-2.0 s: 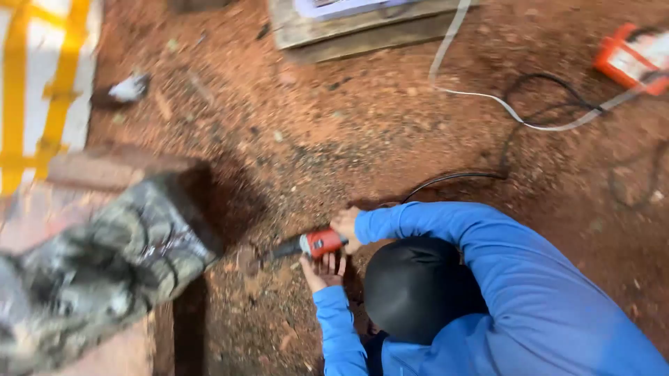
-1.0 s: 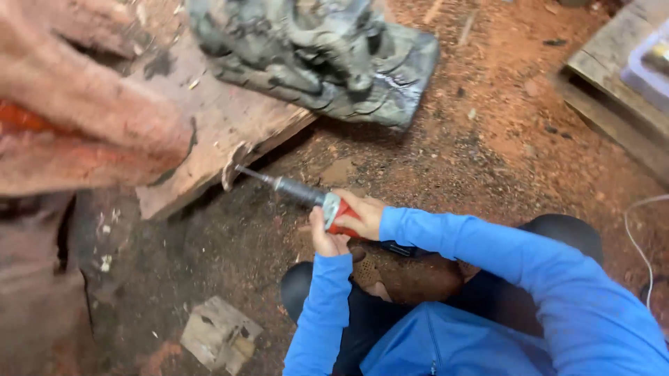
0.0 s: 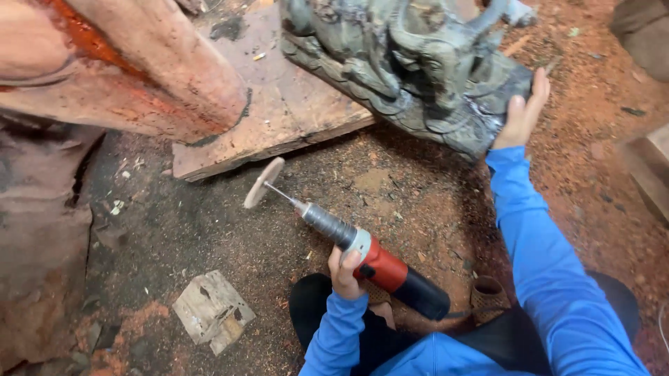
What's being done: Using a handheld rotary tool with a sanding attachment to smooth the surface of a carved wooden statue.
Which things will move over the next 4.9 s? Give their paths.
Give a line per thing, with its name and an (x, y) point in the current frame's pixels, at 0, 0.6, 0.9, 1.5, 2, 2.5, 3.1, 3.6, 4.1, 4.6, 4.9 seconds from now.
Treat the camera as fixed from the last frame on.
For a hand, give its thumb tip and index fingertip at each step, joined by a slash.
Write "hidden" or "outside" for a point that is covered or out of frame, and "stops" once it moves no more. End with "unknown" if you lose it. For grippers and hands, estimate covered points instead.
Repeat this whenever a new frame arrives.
red and black rotary tool with sanding disc: (361, 248) (351, 232) (368, 235) (394, 205) (409, 205) (416, 209) (446, 230) (450, 233) (458, 231) stops
dark gray-green carved wooden statue: (402, 65) (382, 72) (345, 64) (370, 108) stops
left hand: (354, 256)/(358, 230) (345, 236)/(347, 220) (361, 242)/(360, 217) (395, 197)/(386, 191) (409, 196)/(408, 192) (418, 200)/(417, 195) (438, 214)/(449, 213) (442, 212)/(448, 207) (435, 209)/(437, 198) (439, 212)/(440, 206) (437, 209)/(440, 203)
right hand: (515, 98)/(538, 70) (462, 114)/(480, 84) (401, 97)/(422, 71) (435, 278)/(424, 210) (445, 280)/(431, 214) (457, 285)/(438, 220) (497, 308)/(475, 245) (506, 308)/(482, 245) (524, 305)/(491, 241) (540, 304)/(496, 241) (536, 300)/(494, 237)

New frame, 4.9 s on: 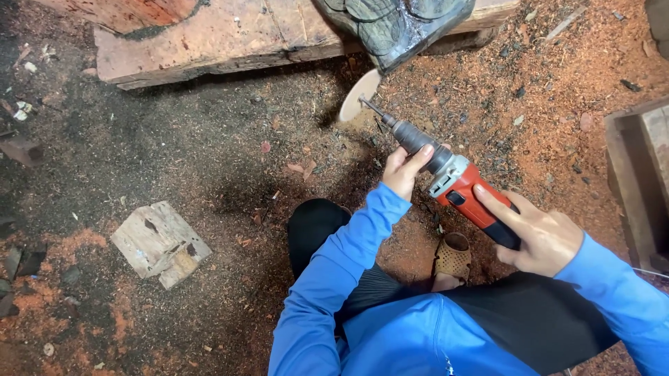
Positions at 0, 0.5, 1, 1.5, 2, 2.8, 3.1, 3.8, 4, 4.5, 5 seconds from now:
red and black rotary tool with sanding disc: (448, 176) (426, 151) (395, 124) (414, 161) (431, 161) (477, 149) (476, 149) (481, 145) (474, 140) (475, 146) (459, 153)
left hand: (429, 152)/(430, 147) (406, 123)/(411, 116) (384, 86)/(387, 85) (417, 127)/(410, 116) (432, 124)/(422, 119) (477, 119)/(464, 106) (476, 119)/(463, 109) (484, 115)/(469, 101) (487, 103)/(471, 99) (488, 108)/(471, 108) (480, 118)/(461, 114)
right hand: (506, 253)/(483, 188) (478, 228)/(457, 163) (433, 201)/(421, 134) (443, 237)/(443, 176) (452, 241)/(460, 177) (505, 233)/(511, 161) (506, 234)/(510, 163) (503, 228)/(513, 159) (485, 225)/(503, 154) (489, 231)/(504, 158) (446, 229)/(482, 164)

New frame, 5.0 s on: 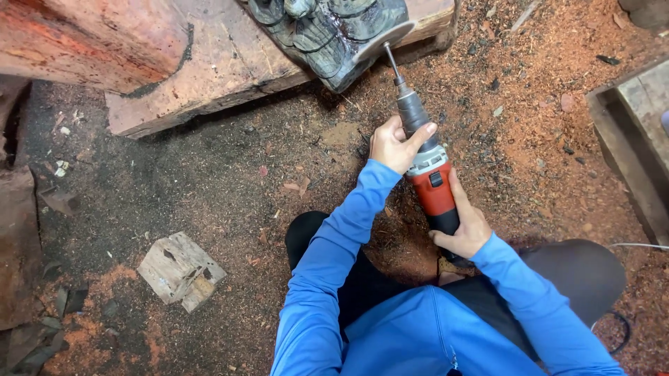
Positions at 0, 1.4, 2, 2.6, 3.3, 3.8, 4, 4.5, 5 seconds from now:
red and black rotary tool with sanding disc: (428, 160) (416, 166) (404, 176) (405, 178) (427, 156) (425, 161) (425, 163) (427, 162) (426, 153)
left hand: (436, 125)/(422, 124) (421, 133)/(410, 131) (404, 144)/(394, 144) (405, 146)/(395, 146) (427, 119)/(418, 113) (418, 127)/(408, 127) (418, 127)/(409, 126) (423, 126)/(413, 126) (428, 118)/(418, 110)
right hand: (430, 234)/(454, 167) (423, 240)/(441, 174) (428, 245)/(431, 184) (427, 248)/(431, 186) (441, 229)/(456, 164) (453, 232)/(457, 165) (451, 236)/(455, 167) (447, 236)/(457, 168) (438, 224)/(456, 160)

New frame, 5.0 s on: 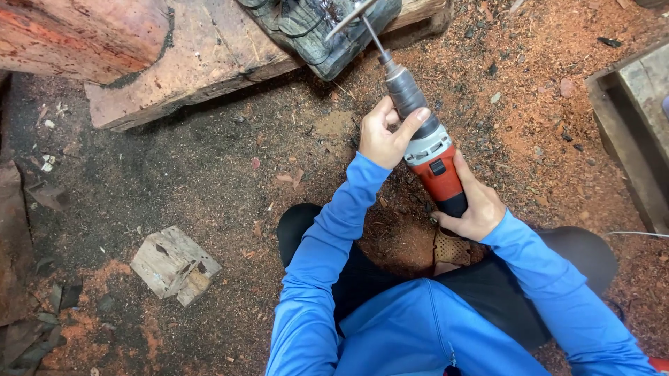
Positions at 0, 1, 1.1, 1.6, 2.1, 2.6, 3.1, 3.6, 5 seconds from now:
red and black rotary tool with sanding disc: (426, 147) (413, 127) (414, 128) (422, 107) (425, 110) (426, 112) (422, 109) (423, 109) (429, 103)
left hand: (430, 111)/(420, 103) (403, 91)/(398, 84) (404, 91)/(399, 84) (417, 68)/(412, 62) (421, 72)/(415, 67) (422, 71)/(418, 70) (417, 68)/(412, 66) (419, 69)/(415, 64) (422, 64)/(417, 61)
right hand: (438, 220)/(458, 154) (435, 204)/(444, 132) (436, 205)/(446, 134) (428, 189)/(452, 115) (432, 193)/(454, 116) (433, 194)/(456, 118) (429, 194)/(452, 117) (424, 188)/(452, 113) (443, 189)/(460, 106)

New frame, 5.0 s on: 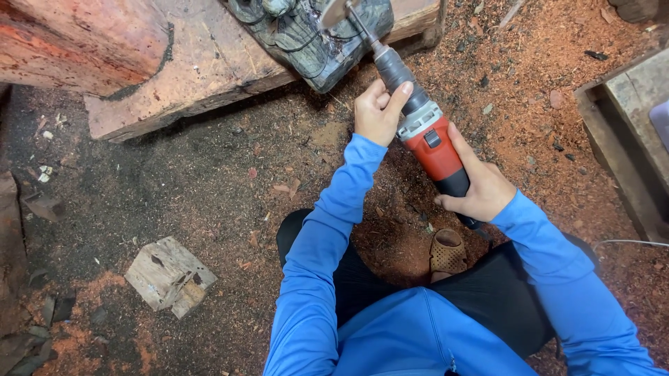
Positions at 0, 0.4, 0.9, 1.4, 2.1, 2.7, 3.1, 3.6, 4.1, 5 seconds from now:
red and black rotary tool with sanding disc: (419, 121) (421, 122) (424, 120) (425, 124) (417, 173) (394, 162) (404, 164) (417, 167) (416, 167) (402, 183)
left hand: (411, 84)/(407, 81) (411, 85)/(408, 82) (415, 83)/(411, 78) (416, 87)/(413, 86) (412, 138)/(402, 121) (383, 120)/(381, 127) (397, 122)/(393, 128) (406, 124)/(402, 130) (410, 125)/(404, 132) (387, 147)/(383, 151)
right hand: (436, 204)/(450, 124) (437, 205)/(451, 123) (439, 205)/(455, 123) (440, 209)/(456, 126) (416, 238)/(445, 161) (411, 234)/(428, 160) (417, 239)/(440, 163) (436, 242)/(453, 167) (428, 242)/(448, 168) (427, 252)/(431, 183)

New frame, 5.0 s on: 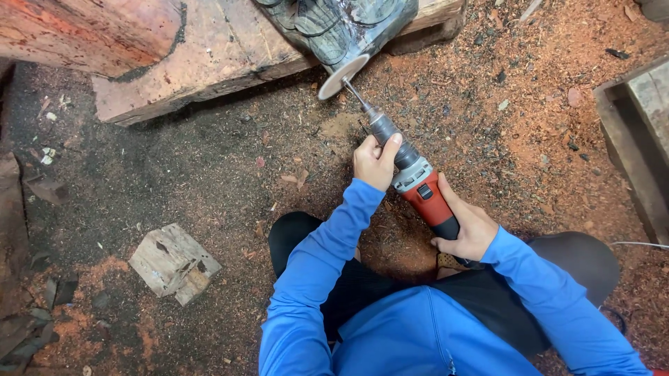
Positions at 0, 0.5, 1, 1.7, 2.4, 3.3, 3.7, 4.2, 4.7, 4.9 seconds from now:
red and black rotary tool with sanding disc: (413, 174) (409, 176) (380, 154) (338, 166) (388, 194) (450, 118) (451, 116) (447, 116) (448, 129) (498, 138)
left hand: (401, 136)/(395, 140) (395, 140)/(391, 145) (355, 114)/(364, 121) (288, 130)/(307, 124) (372, 146)/(379, 137) (462, 130)/(434, 85) (463, 128)/(435, 85) (459, 128)/(431, 87) (447, 144)/(429, 100) (384, 97)/(388, 88)
right hand: (435, 245)/(442, 176) (440, 245)/(440, 176) (426, 221)/(407, 150) (386, 232)/(372, 163) (379, 243)/(396, 203) (443, 180)/(486, 95) (449, 181)/(481, 93) (447, 182)/(478, 98) (447, 198)/(478, 108) (491, 212)/(505, 135)

